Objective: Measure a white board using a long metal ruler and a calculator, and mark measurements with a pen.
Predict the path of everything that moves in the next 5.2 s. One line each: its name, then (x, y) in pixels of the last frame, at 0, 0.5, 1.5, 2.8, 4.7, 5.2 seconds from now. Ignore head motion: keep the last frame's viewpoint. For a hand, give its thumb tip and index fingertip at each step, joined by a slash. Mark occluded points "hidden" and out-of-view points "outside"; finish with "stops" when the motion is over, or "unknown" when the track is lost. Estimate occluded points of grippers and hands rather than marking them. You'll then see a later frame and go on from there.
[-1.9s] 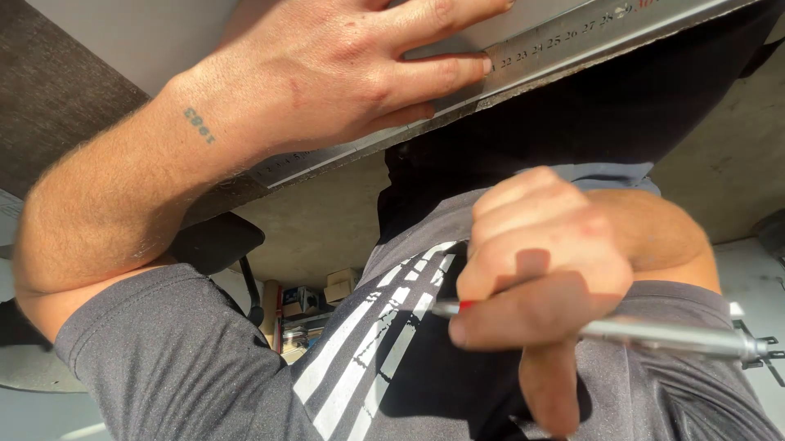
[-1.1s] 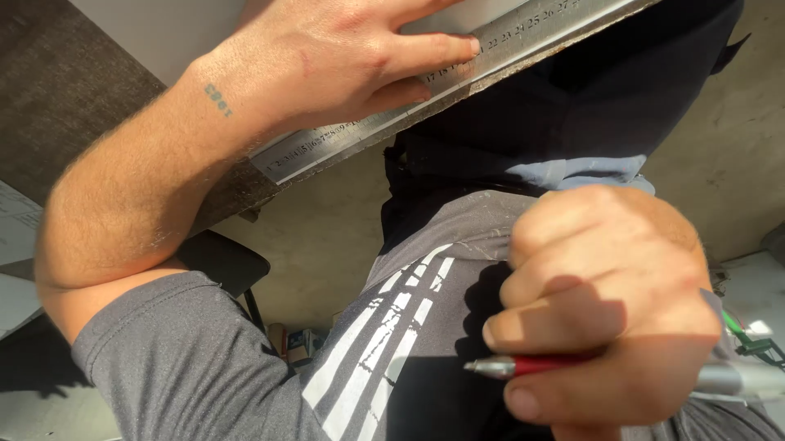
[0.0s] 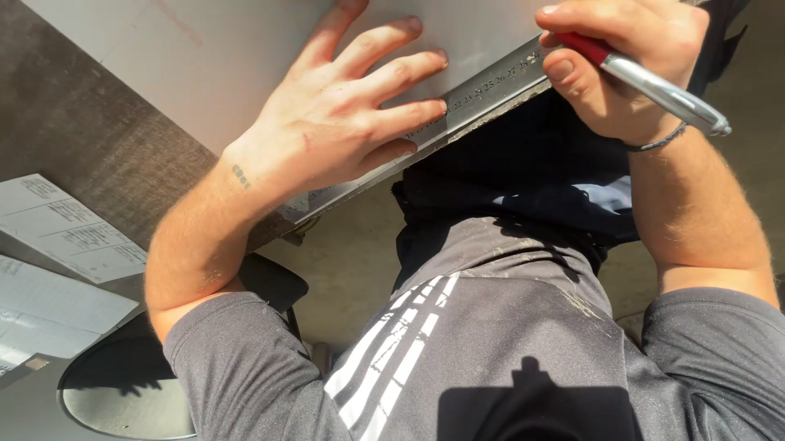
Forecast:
silver pen with red grip: (638, 78) (605, 91) (542, 168) (534, 168) hidden hidden
left hand: (405, 143)/(442, 97) (435, 98)/(460, 73) (446, 81)/(460, 68) (436, 84)/(463, 70) (460, 97)/(473, 84) (440, 124)/(461, 97)
right hand: (529, 61)/(543, 11) (513, 76)/(518, 46) (470, 122)/(487, 132) (465, 124)/(486, 133) unknown

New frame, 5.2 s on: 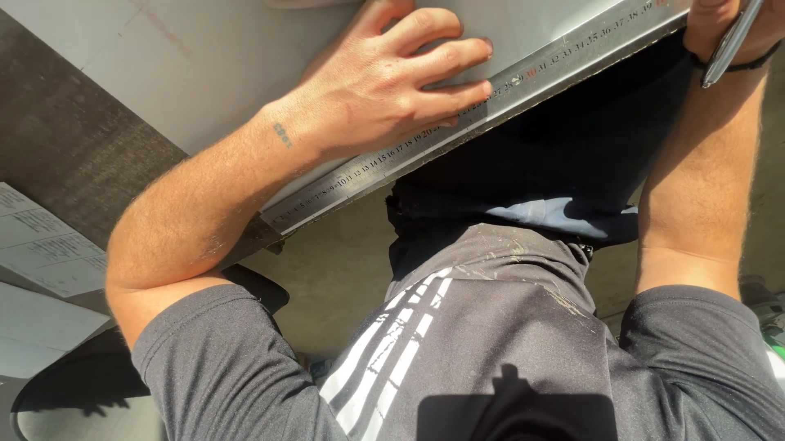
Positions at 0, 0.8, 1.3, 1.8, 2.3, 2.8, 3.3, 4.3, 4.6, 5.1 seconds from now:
silver pen with red grip: hidden (650, 80) (538, 70) (441, 59) (555, 88) (537, 110) (526, 109) (500, 139) (492, 143) (488, 146)
white calculator with green buttons: (307, 2) outside outside outside hidden hidden hidden hidden hidden hidden
left hand: (462, 113)/(487, 86) (390, 19)/outside (400, 155)/(384, 125) (397, 163)/(386, 135) (404, 143)/(385, 111) (408, 140)/(398, 107) (397, 136)/(401, 102) (407, 139)/(405, 98) stops

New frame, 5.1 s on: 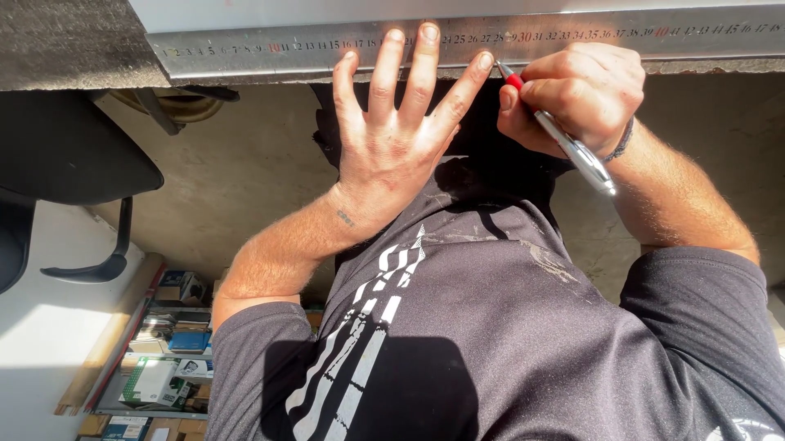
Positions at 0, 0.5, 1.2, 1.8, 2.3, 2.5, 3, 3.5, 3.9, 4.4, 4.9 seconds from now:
silver pen with red grip: (556, 129) (554, 132) (556, 132) (575, 124) outside (577, 18) (680, 77) (652, 73) (624, 97) (607, 115) (600, 119)
left hand: (448, 91)/(483, 49) (445, 92)/(483, 52) (445, 100)/(483, 54) (449, 107)/(486, 55) (452, 112)/(481, 51) (451, 113)/(478, 50) (475, 121)/(478, 47) (480, 106)/(506, 52) (475, 100)/(515, 51) stops
right hand: (502, 80)/(526, 95) (501, 82)/(523, 100) (503, 83)/(527, 99) (510, 90)/(541, 97) outside outside (585, 90)/(569, 42) (555, 50)/(605, 23) (555, 61)/(587, 51) (545, 70)/(575, 80) (545, 69)/(571, 83)

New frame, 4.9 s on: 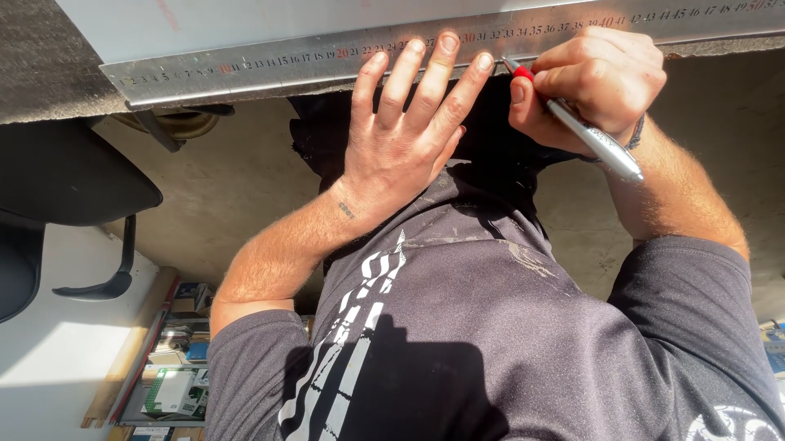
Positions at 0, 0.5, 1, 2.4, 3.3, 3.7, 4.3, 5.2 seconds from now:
silver pen with red grip: (572, 119) (577, 120) (575, 121) (577, 122) (618, 72) outside (728, 42) (614, 107)
left hand: (457, 108)/(484, 59) (455, 112)/(484, 62) (456, 114)/(483, 61) (457, 115)/(482, 64) (461, 111)/(480, 60) (461, 123)/(481, 53) (464, 129)/(478, 67) (475, 78)/(500, 33)
right hand: (514, 73)/(540, 85) (517, 73)/(544, 82) (516, 75)/(544, 86) (517, 75)/(545, 84) (544, 82)/(600, 9) outside (658, 77)/outside (545, 67)/(582, 67)

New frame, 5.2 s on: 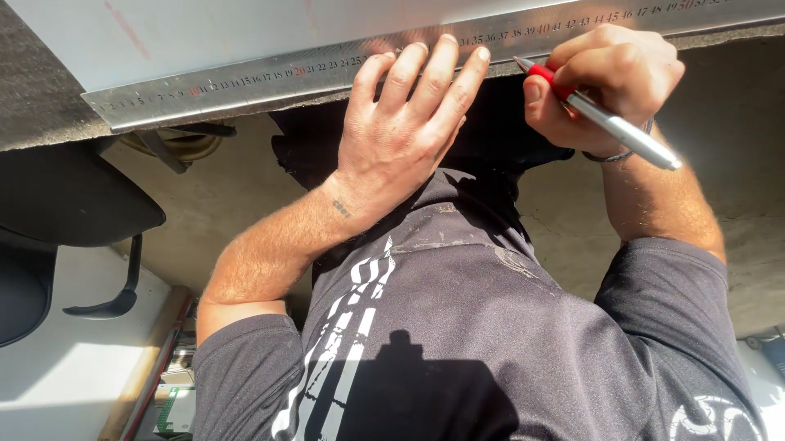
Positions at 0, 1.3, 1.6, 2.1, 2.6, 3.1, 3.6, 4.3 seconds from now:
silver pen with red grip: (596, 113) (576, 121) (588, 122) (585, 123) (583, 123) (583, 123) (585, 123) (596, 94)
left hand: (460, 88)/(479, 45) (459, 123)/(471, 67) (456, 112)/(485, 61) (455, 107)/(492, 59) (459, 110)/(492, 59) (457, 111)/(492, 60) (457, 112)/(491, 62) (459, 117)/(486, 57)
right hand: (528, 75)/(563, 75) (516, 76)/(547, 86) (526, 75)/(555, 84) (531, 70)/(557, 87) (530, 69)/(557, 88) (528, 69)/(556, 89) (529, 69)/(559, 88) (512, 101)/(574, 44)

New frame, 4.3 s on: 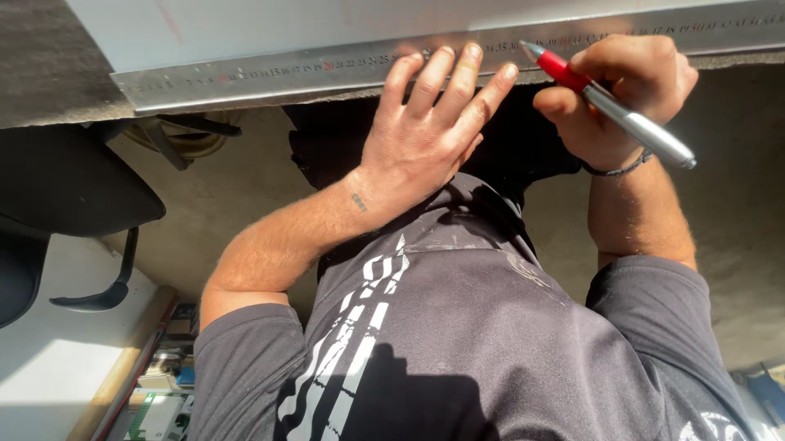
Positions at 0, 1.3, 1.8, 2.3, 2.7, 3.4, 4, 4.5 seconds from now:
silver pen with red grip: (606, 104) (694, 81) (653, 99) (592, 132) (574, 141) stops
left hand: (475, 122)/(507, 65) (506, 100)/(513, 63) (487, 94)/(504, 78) (491, 92)/(509, 78) (494, 89)/(514, 74) stops
right hand: (529, 105)/(588, 59) (610, 72)/(614, 54) (577, 75)/(616, 62) (536, 94)/(563, 98) (528, 97)/(549, 106) (527, 93)/(548, 106) (529, 95)/(549, 110) (529, 97)/(545, 113)

